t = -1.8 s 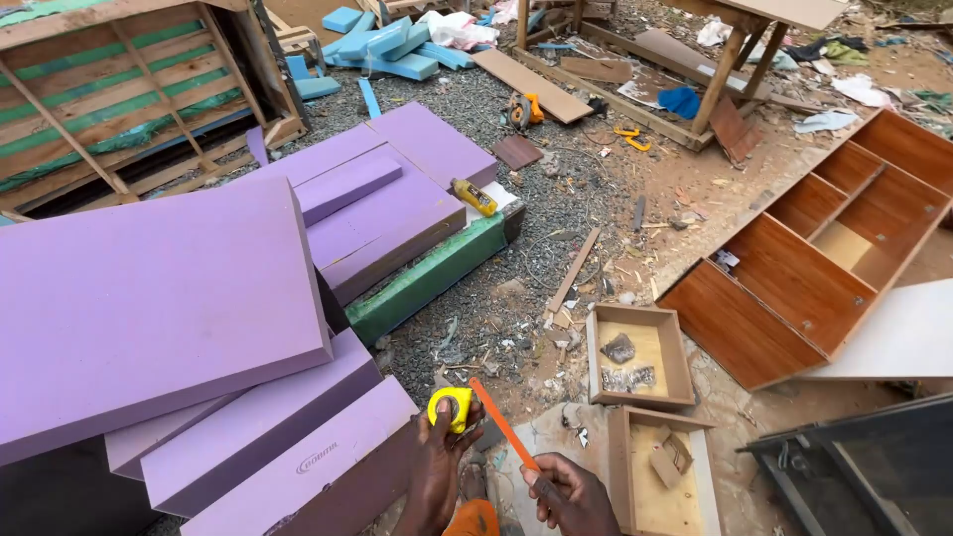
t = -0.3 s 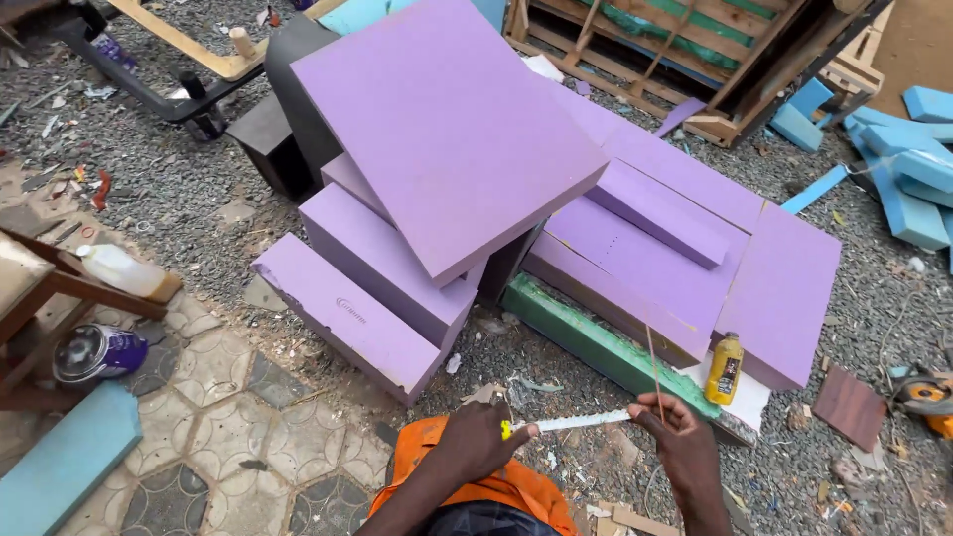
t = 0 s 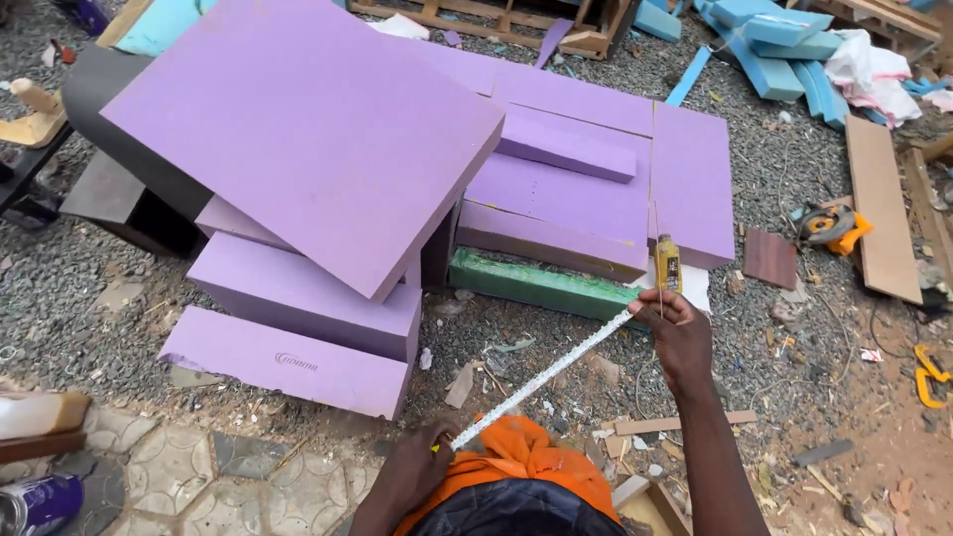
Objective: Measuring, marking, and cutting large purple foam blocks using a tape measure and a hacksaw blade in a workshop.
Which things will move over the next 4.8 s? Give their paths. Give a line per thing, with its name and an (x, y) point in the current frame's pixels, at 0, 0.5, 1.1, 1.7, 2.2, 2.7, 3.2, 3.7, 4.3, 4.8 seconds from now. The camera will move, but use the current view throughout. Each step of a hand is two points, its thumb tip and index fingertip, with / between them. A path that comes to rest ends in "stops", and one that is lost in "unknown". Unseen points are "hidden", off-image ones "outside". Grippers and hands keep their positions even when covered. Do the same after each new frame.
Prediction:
yellow tape measure: (436, 445) (480, 386) (496, 364) (432, 344) (429, 340) (427, 343) (436, 350) (500, 332) (422, 297) (257, 243)
orange hacksaw blade: (660, 283) (718, 286) (652, 307) hidden hidden (471, 269) (473, 275) (518, 293) (471, 257) (429, 41)
large purple foam block: (305, 134) (305, 134) (305, 134) (305, 134) (305, 134) (305, 134) (305, 134) (305, 134) (305, 134) (342, 137)
left hand: (446, 441)/(451, 441) (486, 383)/(481, 394) (499, 350)/(499, 372) (434, 340)/(434, 345) (432, 338)/(432, 341) (428, 338)/(428, 339) (444, 350)/(439, 352) (499, 313)/(504, 320) (420, 273)/(420, 274) (257, 221)/(257, 222)
right hand: (630, 310)/(640, 298) (684, 300)/(692, 303) (634, 309)/(636, 328) unknown

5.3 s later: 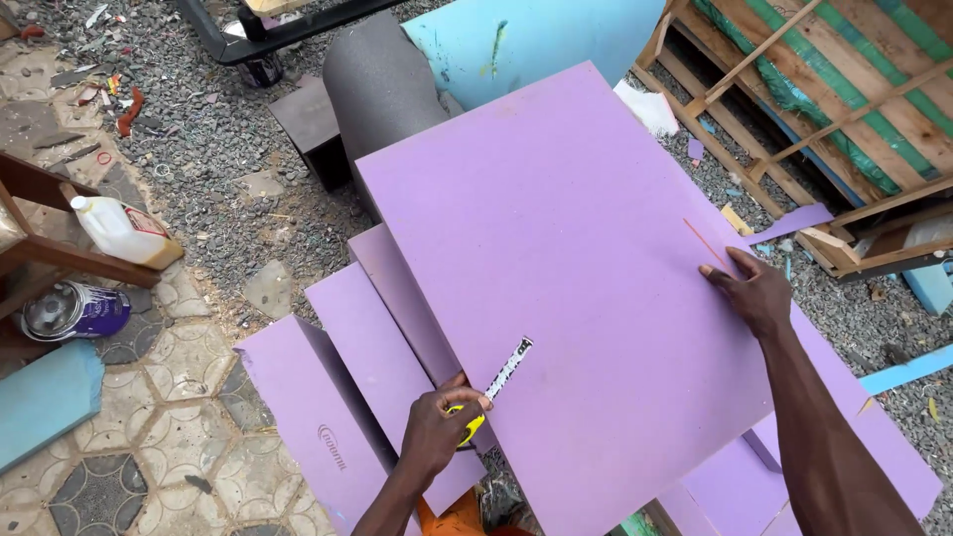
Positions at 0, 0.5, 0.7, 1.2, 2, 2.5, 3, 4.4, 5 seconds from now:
yellow tape measure: (466, 423) (457, 425) (453, 416) (436, 380) (375, 263) (356, 229) (363, 232) (460, 420) (456, 425)
orange hacksaw blade: (715, 253) (700, 290) (630, 330) (512, 315) (471, 256) (452, 223) (461, 235) (521, 358) (520, 370)
left hand: (491, 405)/(494, 404) (472, 420)/(474, 414) (470, 414)/(472, 409) (446, 373)/(455, 371) (386, 256)/(389, 259) (365, 220)/(367, 223) (377, 230)/(374, 237) (471, 420)/(470, 426) (470, 424)/(465, 435)
right hand: (705, 265)/(730, 251) (700, 313)/(715, 292) (649, 357)/(635, 342) (522, 328)/(513, 310) (445, 222)/(432, 192) (421, 186)/(409, 162) (429, 195)/(418, 176) (535, 386)/(519, 354) (533, 395)/(518, 362)

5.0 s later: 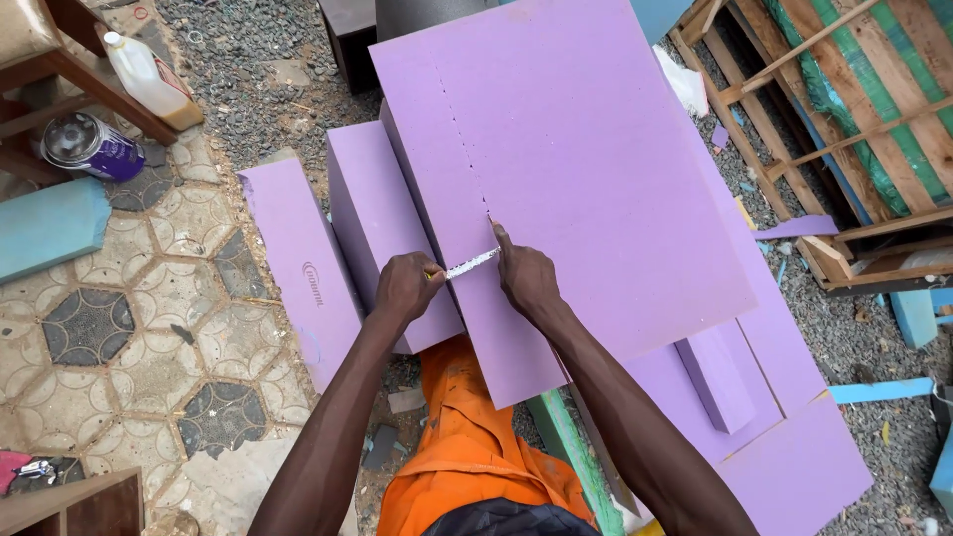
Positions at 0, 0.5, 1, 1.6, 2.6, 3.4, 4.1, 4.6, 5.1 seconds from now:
yellow tape measure: (430, 275) (437, 266) (444, 292) (492, 414) (515, 468) (423, 264) (415, 263) stops
orange hacksaw blade: (499, 235) (500, 224) (510, 249) (555, 367) (584, 434) (543, 275) (456, 90) (462, 28) (448, 97)
left hand: (443, 277)/(437, 288) (448, 266)/(440, 280) (460, 293)/(459, 302) (498, 414)/(499, 418) (526, 460)/(510, 476) (404, 200)/(408, 198) (397, 37)/(396, 45) (465, 15)/(481, 30) (462, 76)/(469, 92)
right hand: (506, 257)/(499, 231) (508, 249)/(502, 222) (519, 271)/(512, 247) (568, 399)/(558, 365) (593, 466)/(582, 427) (523, 262)/(528, 281) (491, 154)/(492, 173) (500, 118)/(490, 139) (502, 71)/(494, 25)

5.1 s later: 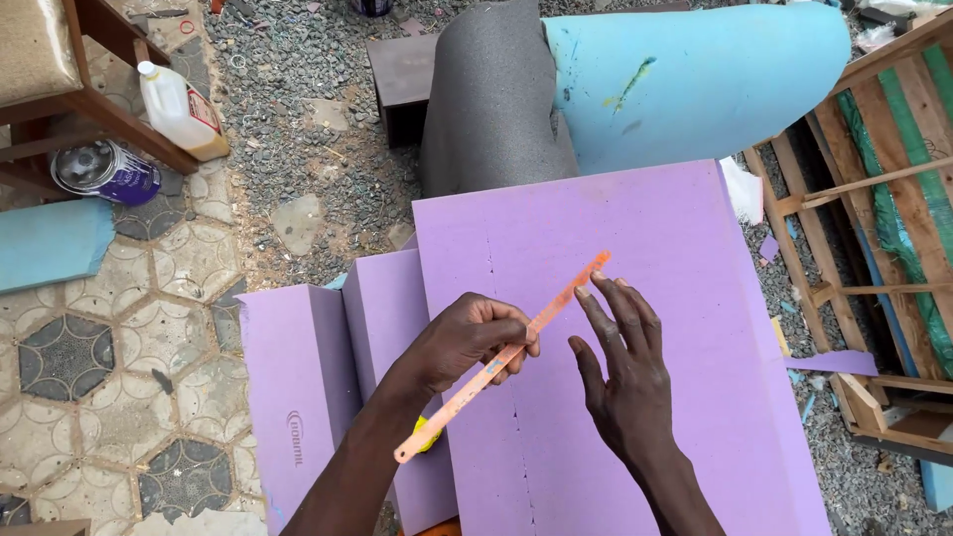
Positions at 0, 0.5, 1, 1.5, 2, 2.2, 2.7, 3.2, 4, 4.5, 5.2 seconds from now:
orange hacksaw blade: (503, 357) (504, 210) (489, 178) (502, 264) (506, 300) (511, 301) (505, 291) (516, 359) (528, 442) (541, 452) (540, 516)
left hand: (527, 335)/(531, 355) (457, 194)/(417, 199) (467, 211)/(429, 205) (463, 212)/(428, 208) (458, 214)/(424, 211) (477, 271)/(432, 267) (472, 305)/(443, 298) (475, 303)/(452, 295) (494, 425)/(445, 389) (504, 446)/(460, 420) (493, 438)/(464, 412)
right hand: (578, 338)/(581, 290) (522, 274)/(526, 256) (502, 221)/(503, 200) (515, 308)/(513, 286) (516, 342)/(514, 321) (516, 328)/(516, 303) (516, 332)/(512, 306) (527, 399)/(522, 367) (540, 495)/(533, 457) (550, 497)/(542, 458) outside/(546, 527)

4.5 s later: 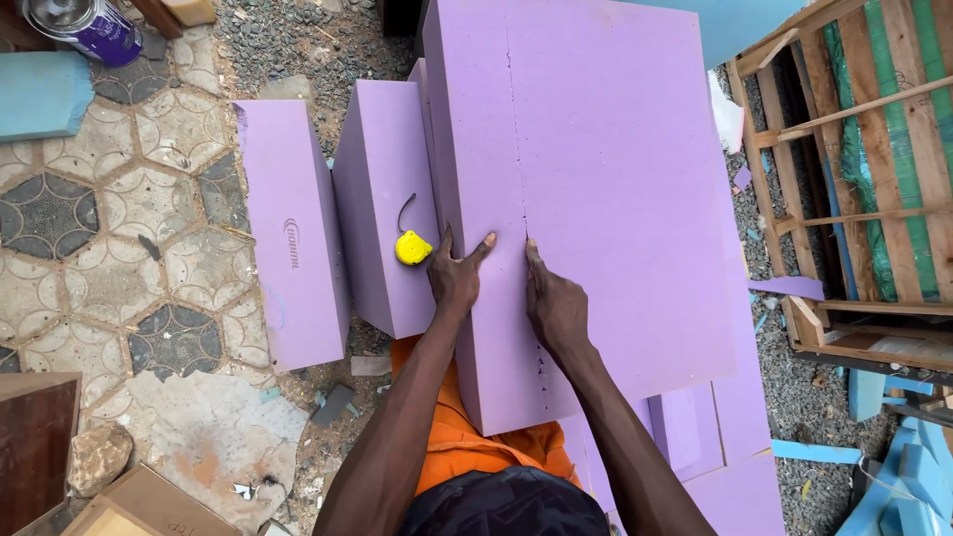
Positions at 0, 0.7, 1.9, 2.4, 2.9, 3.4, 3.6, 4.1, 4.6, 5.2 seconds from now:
orange hacksaw blade: (527, 238) (522, 295) (526, 372) (530, 383) (532, 422) (636, 420) (684, 282) (792, 70) (762, 128) (732, 189)
large purple foam block: (584, 201) (584, 201) (584, 201) (584, 201) (584, 201) (584, 201) (584, 201) (584, 149) (770, 78) (589, 237)
left hand: (494, 236)/(452, 230) (483, 238)/(456, 228) (491, 346)/(459, 324) (486, 341)/(459, 320) (484, 346)/(462, 323) (447, 308)/(422, 286) (426, 215)/(417, 215) (425, 67)/(425, 98) outside (433, 269)/(459, 297)
right hand: (533, 274)/(527, 247) (532, 336)/(527, 307) (538, 414)/(532, 385) (538, 422)/(531, 395) (538, 473)/(538, 440) (639, 486)/(631, 472) (698, 352)/(684, 344) (762, 118)/(752, 146) (948, 70)/(948, 55) (696, 244)/(716, 240)

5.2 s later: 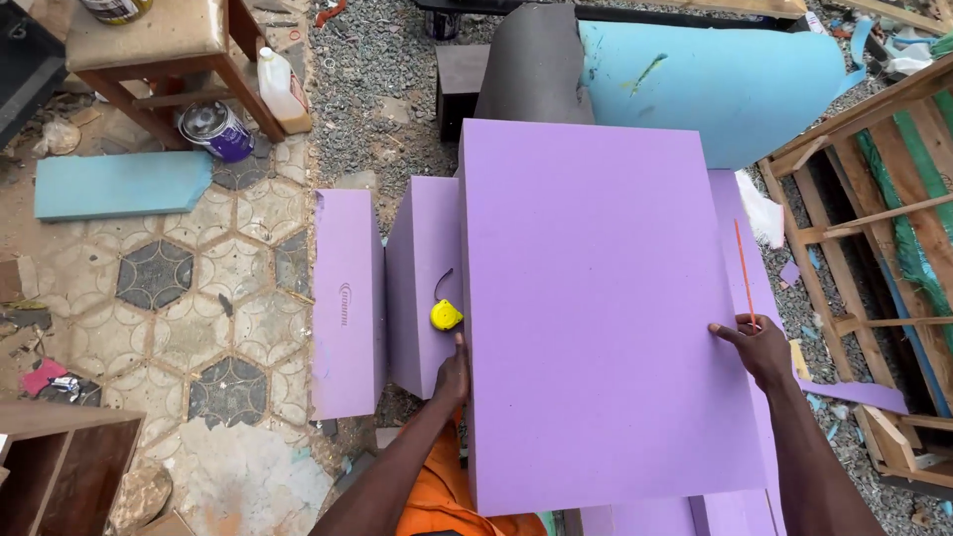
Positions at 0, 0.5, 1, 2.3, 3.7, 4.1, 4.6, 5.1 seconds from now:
yellow tape measure: (445, 314) (460, 322) (458, 309) (441, 283) (451, 290) (451, 297) (454, 193) (454, 136)
orange hacksaw blade: (744, 275) (713, 265) (503, 307) (527, 252) (533, 300) (527, 289) (528, 233) (528, 195)
left hand: (458, 334)/(482, 365) (442, 335)/(459, 315) (487, 319)/(471, 321) (448, 299)/(448, 304) (454, 302)/(452, 315) (460, 306)/(463, 315) (465, 202)/(462, 212) (463, 148)/(461, 152)
right hand: (712, 326)/(736, 324) (696, 302)/(696, 308) (488, 320)/(482, 315) (517, 299)/(524, 301) (537, 321)/(536, 324) (532, 308)/(532, 296) (524, 197)/(528, 174) (520, 148)/(525, 126)

